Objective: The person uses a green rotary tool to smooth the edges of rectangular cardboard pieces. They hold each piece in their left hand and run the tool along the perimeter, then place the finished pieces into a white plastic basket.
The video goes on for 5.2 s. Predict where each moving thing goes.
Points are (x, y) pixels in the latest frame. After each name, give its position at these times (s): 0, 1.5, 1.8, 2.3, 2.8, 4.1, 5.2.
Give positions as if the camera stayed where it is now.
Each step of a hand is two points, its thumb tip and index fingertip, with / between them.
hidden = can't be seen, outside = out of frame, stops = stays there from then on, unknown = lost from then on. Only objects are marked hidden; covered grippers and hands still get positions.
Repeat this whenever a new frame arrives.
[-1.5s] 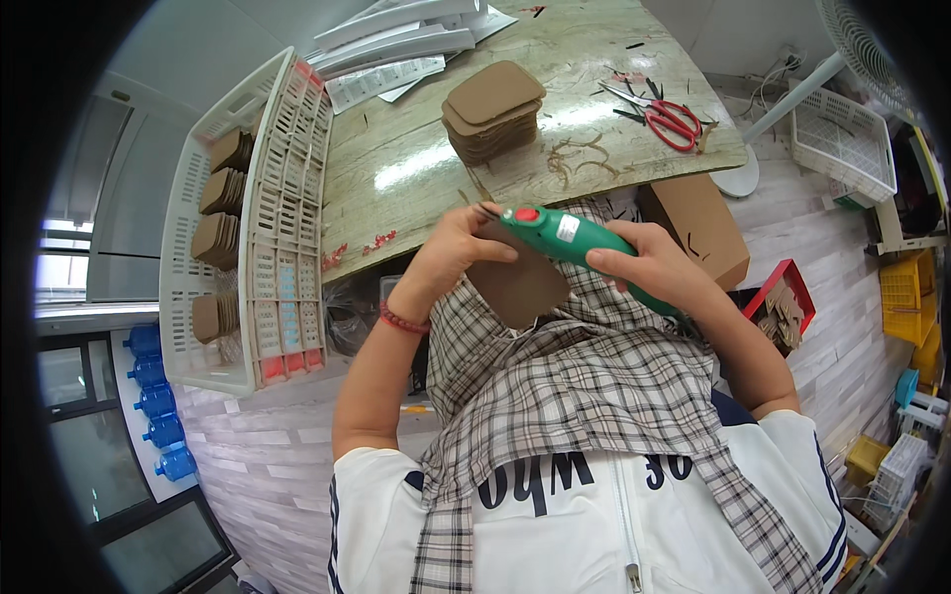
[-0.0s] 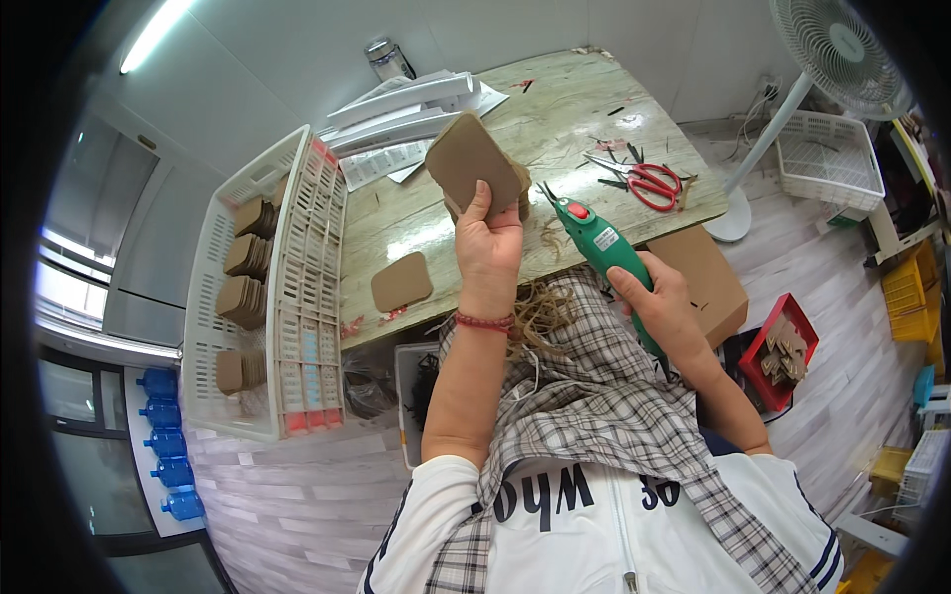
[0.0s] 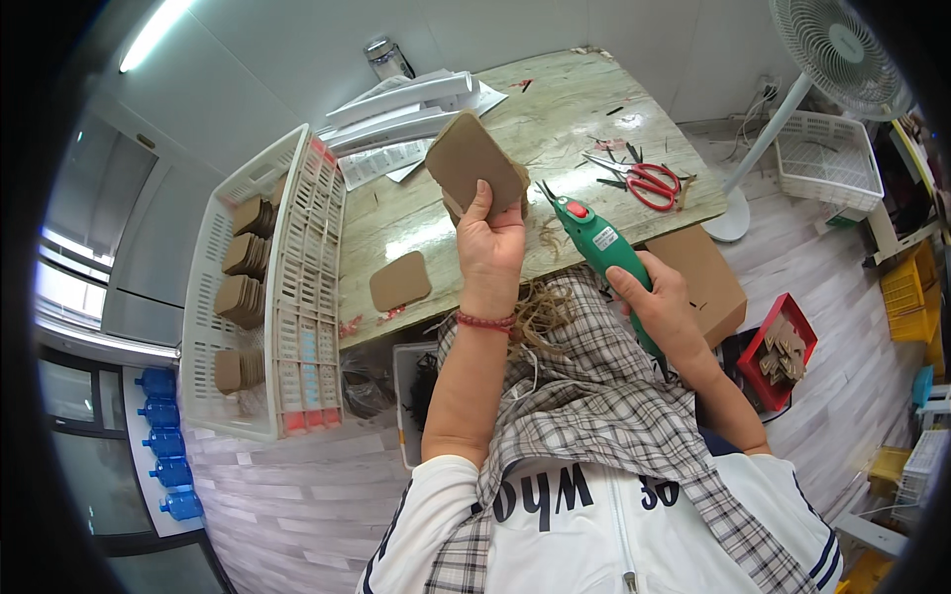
green electric cutting tool: (605, 247) (631, 253) (622, 277) (613, 281) (613, 300) (585, 289) (601, 255)
brown rounded cardboard piece: (474, 163) (521, 228) (515, 249) (535, 285) (505, 304) (390, 278) (400, 268)
brown rounded cardboard piece: hidden (483, 182) (483, 182) (483, 182) (483, 182) (483, 182) (445, 175)
left hand: (478, 183)/(468, 170) (513, 246)/(504, 217) (502, 265)/(503, 235) (519, 298)/(524, 265) (491, 295)/(495, 279) (378, 267)/(377, 258) (456, 188)/(445, 174)
right hand: (611, 272)/(613, 271) (645, 275)/(645, 284) (635, 300)/(640, 301) (625, 301)/(629, 308) (630, 319)/(633, 322) (599, 305)/(607, 313) (608, 278)/(612, 281)

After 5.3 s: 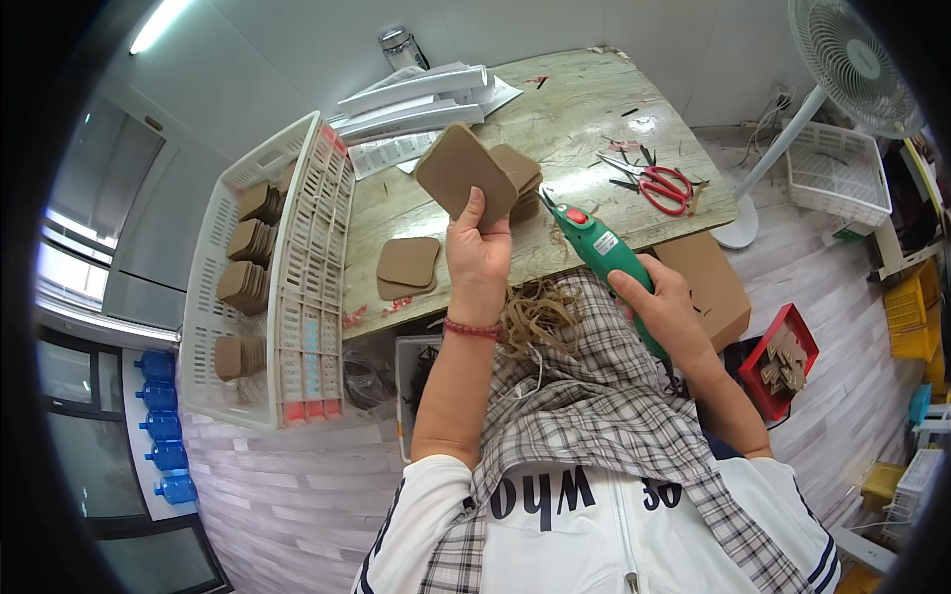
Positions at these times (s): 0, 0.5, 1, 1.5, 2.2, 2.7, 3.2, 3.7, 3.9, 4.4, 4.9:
green electric cutting tool: (606, 251) (603, 249) (611, 232) (623, 260) (611, 279) (606, 300) (597, 305) (577, 297) (572, 284) (610, 280) (616, 271)
brown rounded cardboard piece: (465, 177) (493, 189) (529, 215) (515, 242) (530, 288) (501, 312) (503, 304) (516, 327) (462, 287) (405, 264) (405, 264)
brown rounded cardboard piece: (514, 166) (514, 166) (514, 166) (514, 166) (514, 166) (514, 166) (514, 166) (514, 166) (514, 166) (514, 166) (486, 158)
left hand: (473, 188)/(466, 174) (502, 200)/(490, 185) (539, 230)/(525, 210) (510, 260)/(507, 237) (517, 303)/(525, 268) (486, 312)/(498, 292) (492, 282)/(492, 273) (512, 307)/(515, 287) (450, 274)/(449, 256) (487, 191)/(459, 165) (484, 185)/(460, 179)
right hand: (613, 276)/(615, 279) (611, 274)/(613, 279) (619, 256)/(621, 269) (638, 282)/(638, 284) (625, 299)/(629, 304) (625, 315)/(632, 324) (615, 322)/(618, 323) (591, 313)/(595, 315) (585, 300)/(587, 307) (619, 297)/(623, 307) (624, 288)/(629, 300)

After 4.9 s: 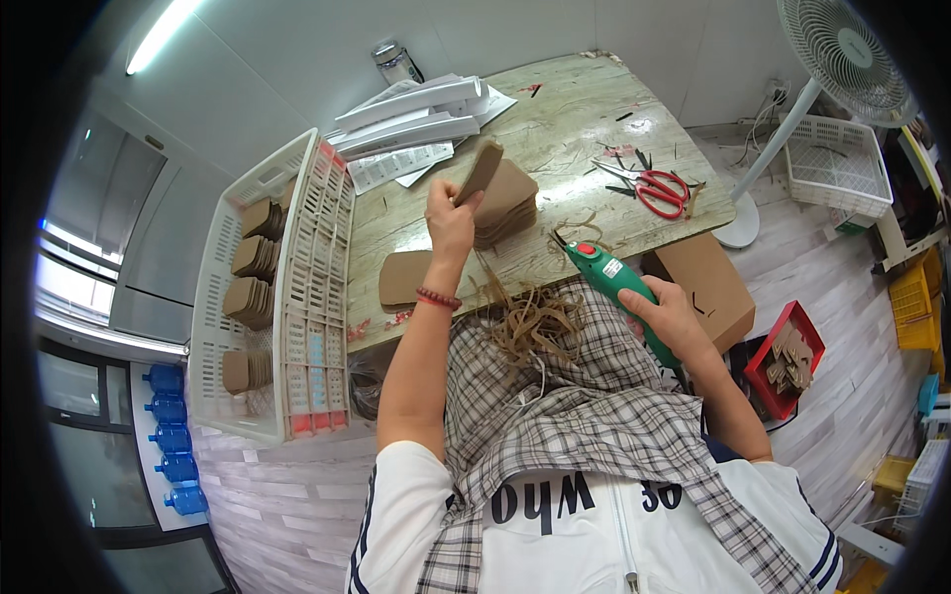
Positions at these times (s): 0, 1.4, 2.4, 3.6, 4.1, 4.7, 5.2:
green electric cutting tool: (614, 278) (610, 240) (611, 287) (587, 306) (603, 283) (617, 281) (606, 262)
brown rounded cardboard piece: (478, 172) (526, 239) (527, 300) (522, 326) (405, 276) stops
brown rounded cardboard piece: (507, 189) (507, 189) (507, 189) (507, 189) (507, 189) (499, 187) (463, 192)
left hand: (481, 196)/(457, 192) (537, 248)/(522, 226) (516, 305)/(524, 276) (520, 311)/(522, 299) (389, 260)/(374, 248) (485, 204)/(465, 187) (474, 201)/(459, 187)
right hand: (622, 295)/(628, 306) (620, 262)/(620, 273) (624, 305)/(630, 314) (602, 322)/(606, 327) (614, 298)/(620, 308) (624, 297)/(631, 309) (613, 283)/(618, 290)

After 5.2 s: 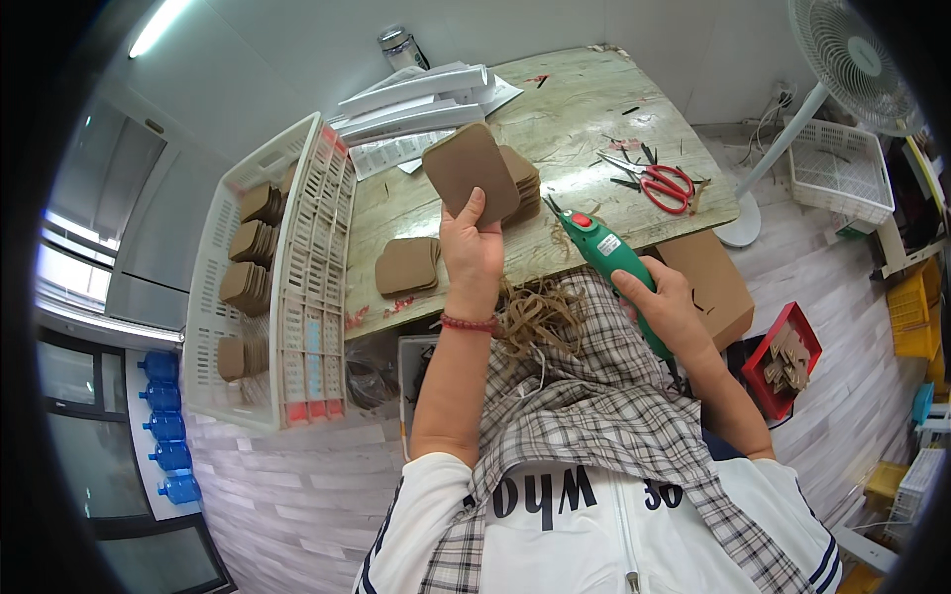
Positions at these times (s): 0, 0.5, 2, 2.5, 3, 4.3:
green electric cutting tool: (611, 254) (605, 249) (609, 271) (607, 289) (595, 298) (616, 281)
brown rounded cardboard piece: (471, 175) (493, 187) (535, 280) (494, 281) (513, 300) (408, 262)
brown rounded cardboard piece: (517, 166) (517, 166) (517, 166) (517, 166) (517, 166) (499, 174)
left hand: (478, 188)/(463, 174) (500, 197)/(485, 179) (523, 291)/(528, 258) (477, 265)/(476, 254) (504, 281)/(506, 270) (485, 190)/(463, 167)
right hand: (618, 275)/(621, 283) (613, 272)/(615, 280) (622, 292)/(629, 297) (624, 305)/(629, 314) (610, 315)/(615, 319) (624, 297)/(629, 307)

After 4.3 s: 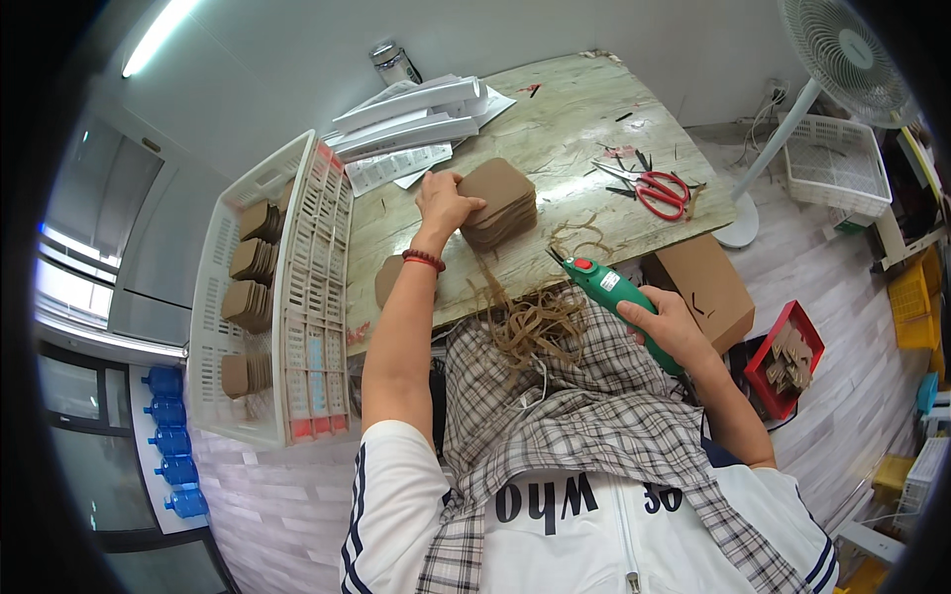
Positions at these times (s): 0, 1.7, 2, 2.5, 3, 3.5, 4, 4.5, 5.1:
green electric cutting tool: (614, 291) (608, 238) (625, 260) (617, 292) (614, 300) (602, 310) (592, 308) (592, 310) (604, 293)
brown rounded cardboard piece: (493, 189) (534, 238) (521, 249) (531, 285) (514, 302) (506, 306) (526, 325) (485, 312) (404, 281)
left hand: (481, 202)/(458, 180) (542, 257)/(528, 233) (521, 266)/(511, 236) (524, 303)/(527, 261) (500, 301)/(498, 283) (493, 288)/(493, 277) (519, 307)/(522, 293) (471, 292)/(472, 281) (392, 263)/(371, 251)
right hand: (621, 307)/(627, 316) (618, 264)/(621, 274) (639, 280)/(638, 289) (629, 316)/(637, 309) (630, 319)/(633, 324) (620, 329)/(624, 333) (607, 327)/(612, 330) (606, 330)/(613, 325) (616, 313)/(624, 319)

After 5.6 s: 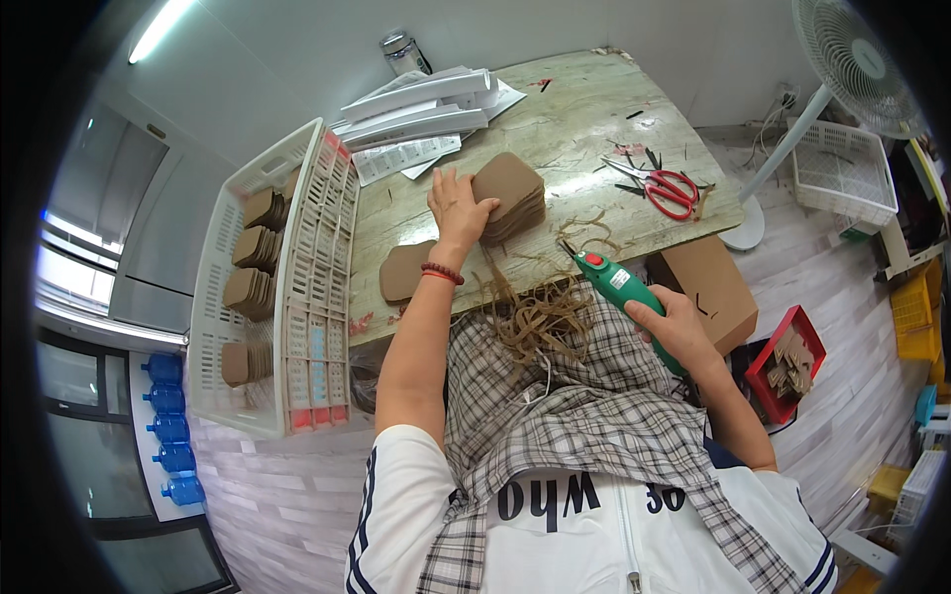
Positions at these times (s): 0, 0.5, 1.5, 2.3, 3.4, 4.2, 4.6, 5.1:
green electric cutting tool: (621, 287) (614, 267) (613, 244) (629, 274) (603, 300) (578, 299) (606, 285) (623, 284)
brown rounded cardboard piece: (505, 184) (477, 184) (534, 219) (530, 256) (499, 293) (525, 325) (410, 269) (410, 269)
left hand: (496, 201)/(471, 175) (477, 196)/(465, 189) (542, 234)/(523, 214) (520, 268)/(518, 237) (484, 274)/(481, 264) (522, 308)/(525, 292) (391, 253)/(373, 236) (494, 198)/(473, 175)
right hand: (630, 307)/(636, 314) (621, 288)/(624, 296) (619, 265)/(623, 280) (645, 297)/(647, 297) (620, 317)/(624, 323) (591, 316)/(597, 320) (618, 303)/(623, 311) (632, 303)/(637, 314)

